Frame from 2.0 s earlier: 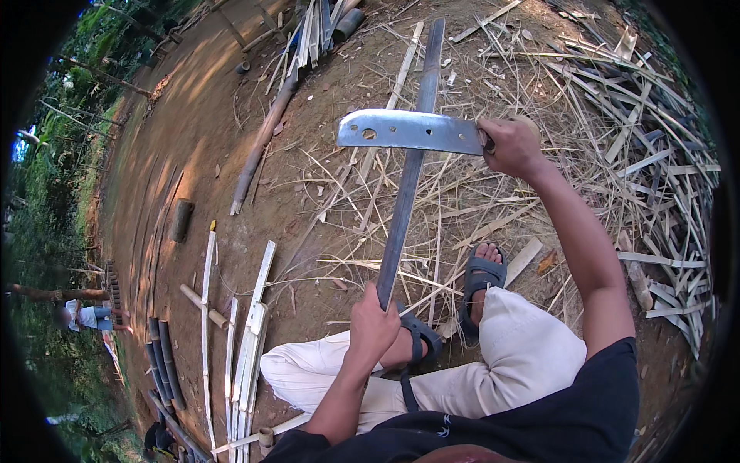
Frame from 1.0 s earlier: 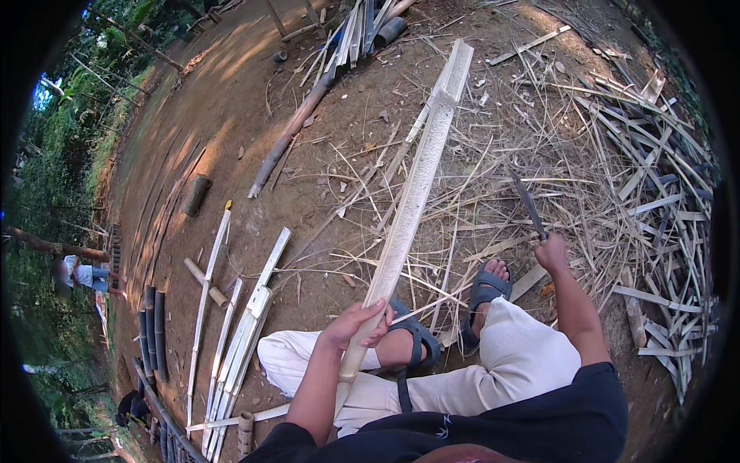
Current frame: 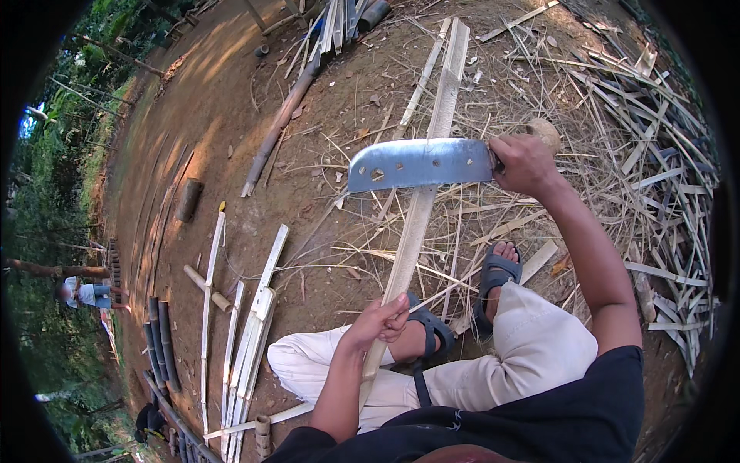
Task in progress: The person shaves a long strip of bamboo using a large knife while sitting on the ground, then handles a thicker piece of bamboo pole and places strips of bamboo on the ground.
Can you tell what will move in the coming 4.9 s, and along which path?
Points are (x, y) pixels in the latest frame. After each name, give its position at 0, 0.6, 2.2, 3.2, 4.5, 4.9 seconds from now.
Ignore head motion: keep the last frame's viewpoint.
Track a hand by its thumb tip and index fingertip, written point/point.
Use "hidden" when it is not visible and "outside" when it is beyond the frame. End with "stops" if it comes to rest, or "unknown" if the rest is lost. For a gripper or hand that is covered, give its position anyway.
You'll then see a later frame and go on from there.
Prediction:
large knife with holes in the blade: (445, 162) (441, 124) (429, 161) (423, 155) (519, 200) (519, 200)
long bamboo strip with dark grey skin: (414, 229) (410, 234) (396, 238) (385, 235) (356, 268) (313, 313)
left hand: (401, 296)/(404, 310) (391, 319)/(386, 337) (382, 325)/(377, 340) (378, 340)/(371, 351) (359, 338)/(340, 344) (293, 391)/(270, 384)
right hand: (495, 167)/(498, 149) (490, 149)/(495, 140) (483, 165)/(489, 153) (472, 153)/(479, 142) (405, 212)/(402, 225) (308, 206)/(309, 207)

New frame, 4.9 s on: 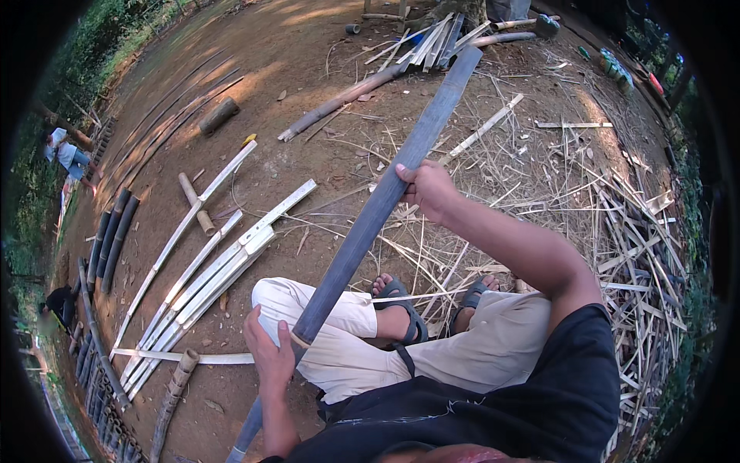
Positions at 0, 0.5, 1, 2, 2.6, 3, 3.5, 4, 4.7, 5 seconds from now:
long bamboo strip with dark grey skin: (353, 251) (303, 311) (304, 331) (350, 267) (388, 239) (433, 209) (320, 208) (232, 161) (294, 100) (294, 100)
left hand: (284, 322)/(256, 309) (231, 414)/(246, 401) (243, 383)/(251, 381) (237, 389)/(202, 368) (266, 362)/(254, 357) (345, 333)/(323, 336) (308, 360)/(295, 368) (242, 153)/(236, 168) (377, 101)/(422, 134) outside
right hand: (398, 166)/(393, 168) (454, 60)/(441, 65) (470, 92)/(497, 85) (399, 244)/(389, 229) (471, 153)/(457, 135) (511, 122)/(488, 119) (455, 170)/(452, 156) (526, 269)/(529, 249) (542, 295)/(545, 287) (537, 301)/(538, 288)

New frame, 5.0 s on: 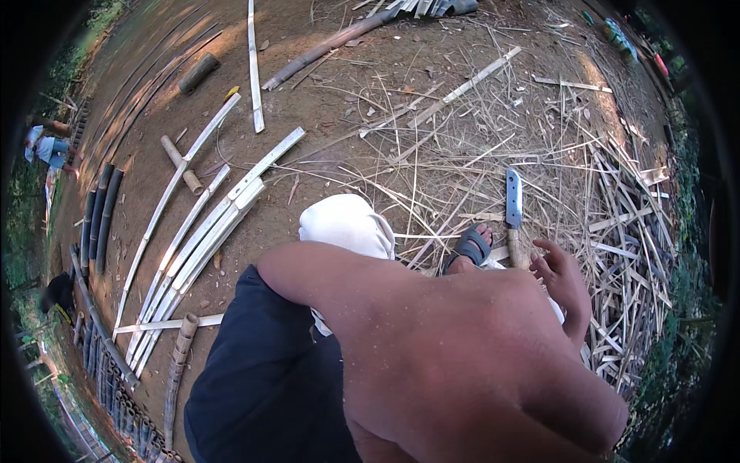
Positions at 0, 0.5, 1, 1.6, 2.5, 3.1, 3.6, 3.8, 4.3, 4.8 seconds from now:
long pale speckled bamboo strip with brown skin: (202, 226) (202, 226) (202, 226) (221, 215) (301, 193) (339, 193) (357, 173) (364, 172) (380, 168) (376, 178)
left hand: outside/(520, 429) (350, 251)/(349, 251) (275, 179)/(275, 183) (294, 157)/(281, 151) (442, 143)/(424, 122) (338, 210)/(325, 191) (430, 156)/(421, 141) (446, 159)/(426, 129) (374, 190)/(347, 163) (362, 197)/(360, 181)
right hand: (534, 258)/(536, 244) (533, 289)/(523, 296) (504, 258)/(504, 264) (514, 253)/(515, 255) (452, 139)/(437, 119) (453, 139)/(451, 136) (441, 152)/(418, 122) (451, 145)/(439, 130) (524, 133)/(514, 116) (449, 161)/(431, 147)

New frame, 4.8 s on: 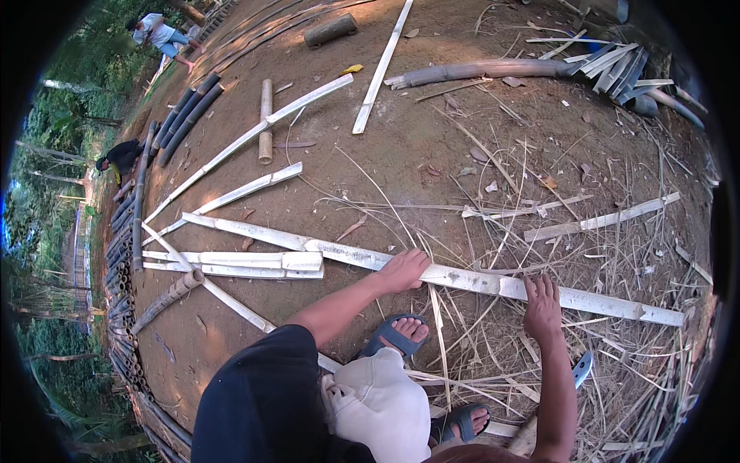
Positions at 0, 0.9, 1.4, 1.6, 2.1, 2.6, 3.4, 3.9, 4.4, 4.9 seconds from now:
large knife with holes in the blade: (579, 373) (579, 373) (579, 373) (579, 373) (579, 373) (564, 443) (565, 421) (485, 402) (471, 400) (526, 395)
long pale speckled bamboo strip with brown skin: (445, 275) (486, 261) (494, 263) (502, 269) (517, 349) (599, 349) (587, 322) (573, 360) (570, 337) (564, 343)
left hand: (419, 283)/(428, 265) (416, 271)/(417, 239) (404, 259)/(411, 236) (434, 271)/(441, 245) (492, 356)/(478, 328) (476, 332)/(456, 352) (421, 331)/(416, 310) (413, 376)/(412, 374) (415, 340)/(404, 344) (406, 347)/(400, 345)
right hand: (536, 306)/(530, 276) (513, 395)/(515, 396) (464, 421)/(467, 426) (477, 407)/(480, 409) (459, 438)/(454, 440) (503, 435)/(524, 433) (525, 410)/(532, 414) (467, 406)/(485, 398) (471, 404)/(485, 399) (525, 407)/(533, 406)

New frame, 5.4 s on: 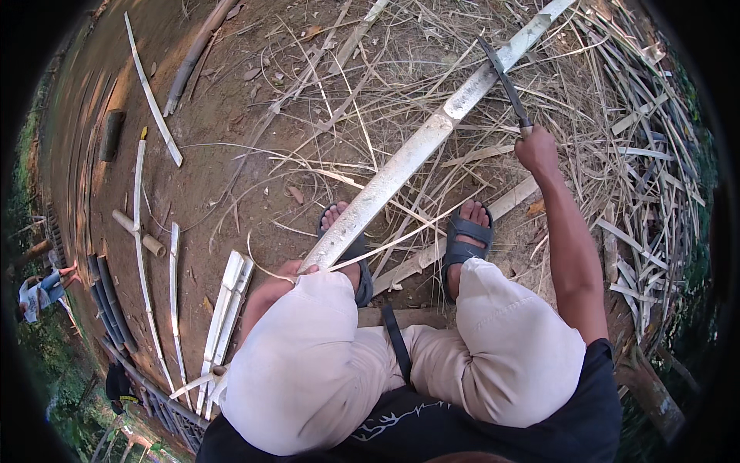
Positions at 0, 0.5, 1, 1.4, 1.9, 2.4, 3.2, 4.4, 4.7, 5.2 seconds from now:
large knife with holes in the blade: (511, 93) (502, 104) (406, 203) (412, 182) (404, 185) (441, 130) (486, 82) (393, 197) (513, 72) (470, 103)
long pale speckled bamboo strip with brown skin: (439, 123) (414, 143) (398, 138) (434, 89) (437, 87) (413, 117) (410, 126) (402, 135) (404, 144) (394, 139)
left hand: (314, 258)/(316, 271) (292, 290)/(300, 292) (278, 285)/(272, 285) (331, 213)/(314, 191) (345, 205)/(331, 186) (316, 262)/(296, 243) (301, 291)/(284, 273) (291, 294)/(277, 278) (287, 298)/(274, 281) (278, 300)/(266, 285)
right hand: (519, 139)/(527, 137) (529, 146)/(535, 142) (455, 200)/(450, 188) (450, 210)/(453, 190) (439, 212)/(448, 195) (469, 166)/(482, 157) (507, 119)/(514, 121) (449, 185)/(452, 173) (522, 110)/(527, 116) (505, 130)/(507, 129)

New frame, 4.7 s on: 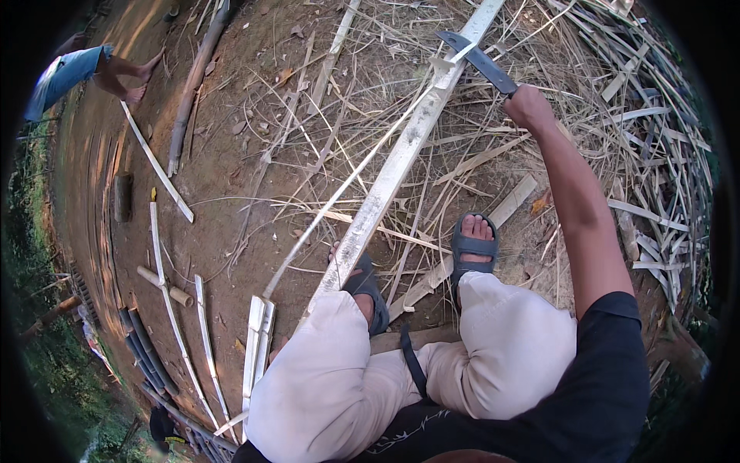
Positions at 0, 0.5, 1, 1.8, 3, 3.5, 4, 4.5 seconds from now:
large knife with holes in the blade: (488, 69) (452, 113) (436, 138) (407, 192) (403, 197) (409, 185) (391, 213) (491, 128)
long pale speckled bamboo strip with brown skin: (397, 168) (387, 165) (396, 152) (414, 119) (402, 154) (383, 170) (381, 188) (361, 191)
left hand: (307, 333)/(293, 319) (300, 336)/(286, 323) (289, 332)/(278, 319) (372, 217)/(354, 208) (315, 320)/(300, 309) (300, 337)/(285, 327) (296, 346)/(281, 337) (302, 339)/(286, 329)
right hand: (504, 108)/(512, 113) (491, 133)/(493, 131) (462, 164)/(471, 158) (441, 208)/(449, 192) (449, 194)/(458, 184) (456, 176)/(464, 168) (442, 188)/(444, 180) (508, 160)/(520, 162)

